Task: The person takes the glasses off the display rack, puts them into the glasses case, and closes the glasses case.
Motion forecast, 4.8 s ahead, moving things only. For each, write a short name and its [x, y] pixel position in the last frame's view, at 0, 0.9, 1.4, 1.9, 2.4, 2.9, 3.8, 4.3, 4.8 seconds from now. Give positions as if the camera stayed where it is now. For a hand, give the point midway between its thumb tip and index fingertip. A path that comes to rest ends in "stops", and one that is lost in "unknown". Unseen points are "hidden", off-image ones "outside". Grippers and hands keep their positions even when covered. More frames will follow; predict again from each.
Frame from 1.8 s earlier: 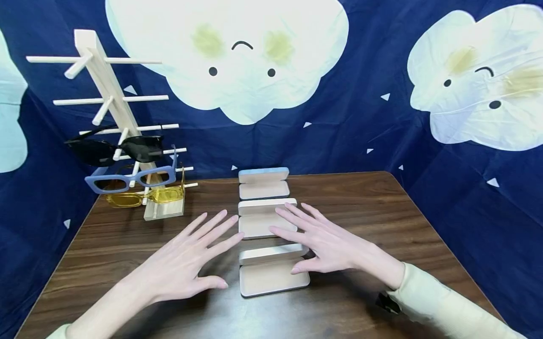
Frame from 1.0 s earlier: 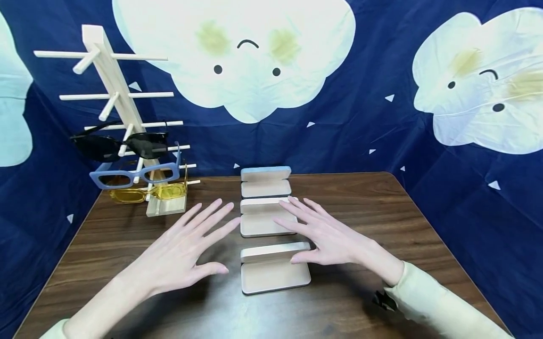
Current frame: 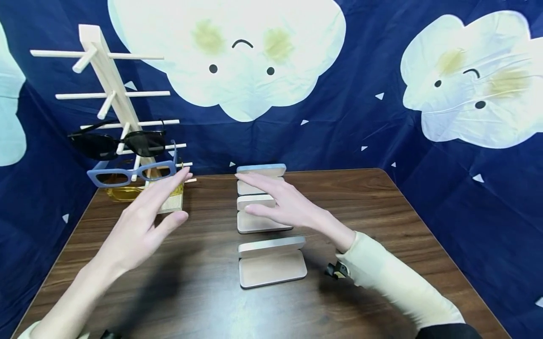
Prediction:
black sunglasses: [120, 144] [120, 144] [120, 144] [118, 145] [121, 144] [118, 144] [144, 168] [199, 180] [244, 200]
left hand: [180, 192] [86, 139] [46, 122] [44, 126] [59, 127] [51, 121] [68, 155] [134, 166] [187, 187]
right hand: [234, 192] [200, 143] [176, 129] [153, 125] [152, 124] [153, 119] [182, 131] [232, 147] [270, 170]

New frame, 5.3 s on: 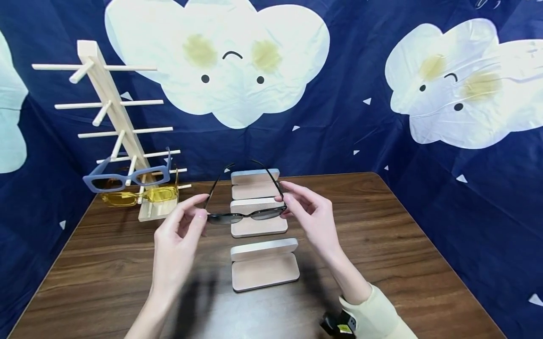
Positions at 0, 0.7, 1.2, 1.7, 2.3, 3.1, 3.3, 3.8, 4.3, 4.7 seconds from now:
black sunglasses: [247, 216] [251, 223] [253, 227] stops
left hand: [196, 204] [202, 213] [205, 215] [209, 216] [210, 217] [210, 220] stops
right hand: [275, 191] [279, 202] [281, 206] [285, 206] [280, 210] stops

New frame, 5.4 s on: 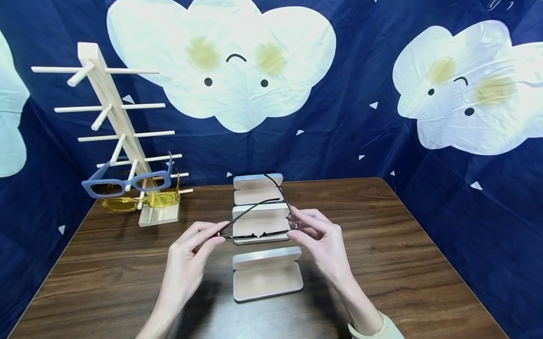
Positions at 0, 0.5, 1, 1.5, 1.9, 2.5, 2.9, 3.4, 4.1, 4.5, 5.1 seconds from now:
black sunglasses: [258, 233] [260, 232] [259, 233] [257, 234] [257, 236] [260, 240] [259, 241] [265, 248] [269, 266] [270, 274] [270, 279]
left hand: [216, 230] [218, 232] [219, 233] [219, 233] [219, 233] [222, 235] [222, 235] [226, 239] [229, 261] [231, 270] [232, 275]
right hand: [282, 220] [282, 220] [282, 222] [279, 223] [277, 226] [277, 228] [277, 228] [281, 236] [288, 255] [289, 264] [288, 270]

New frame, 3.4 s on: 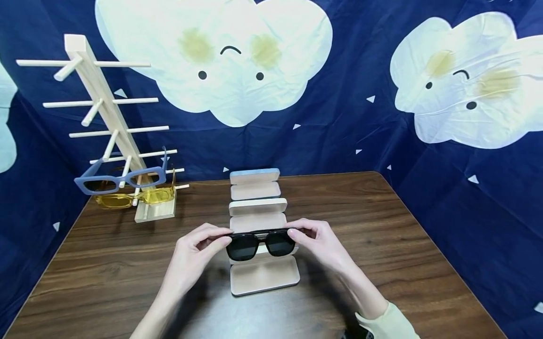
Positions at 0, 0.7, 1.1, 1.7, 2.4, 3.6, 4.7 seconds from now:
black sunglasses: [261, 244] [265, 262] [267, 269] stops
left hand: [223, 235] [225, 258] [228, 266] [228, 271] stops
right hand: [278, 232] [284, 251] [286, 259] [285, 266] stops

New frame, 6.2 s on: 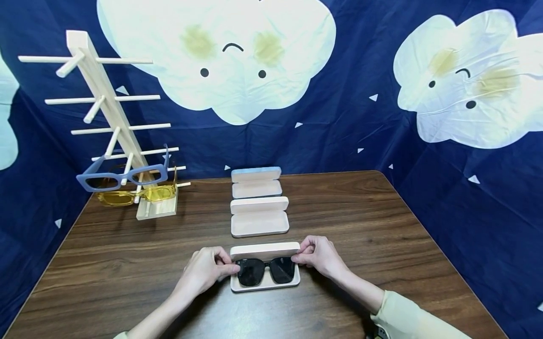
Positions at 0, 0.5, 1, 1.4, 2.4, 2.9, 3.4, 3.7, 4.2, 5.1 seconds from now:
left hand: [228, 269] [230, 257] [235, 247] [236, 252] [235, 258] [233, 261] [234, 263] [234, 266] [235, 268] [234, 277]
right hand: [289, 258] [284, 252] [282, 246] [281, 247] [282, 255] [281, 259] [281, 261] [281, 262] [281, 264] [281, 274]

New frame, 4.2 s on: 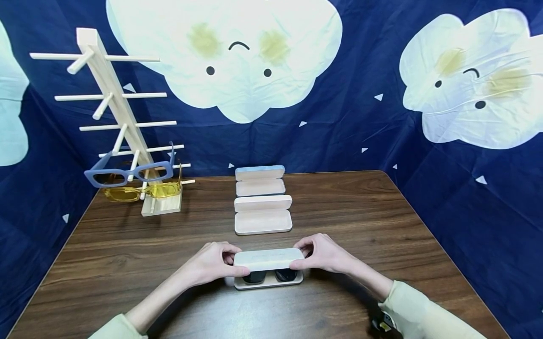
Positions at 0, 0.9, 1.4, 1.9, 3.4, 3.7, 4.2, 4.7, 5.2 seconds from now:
left hand: [238, 265] [237, 274] [240, 279] [238, 278] [225, 249] [199, 227] [134, 193] [72, 169] [79, 168]
right hand: [284, 262] [284, 272] [285, 273] [286, 272] [273, 245] [261, 222] [221, 190] [187, 167] [168, 163]

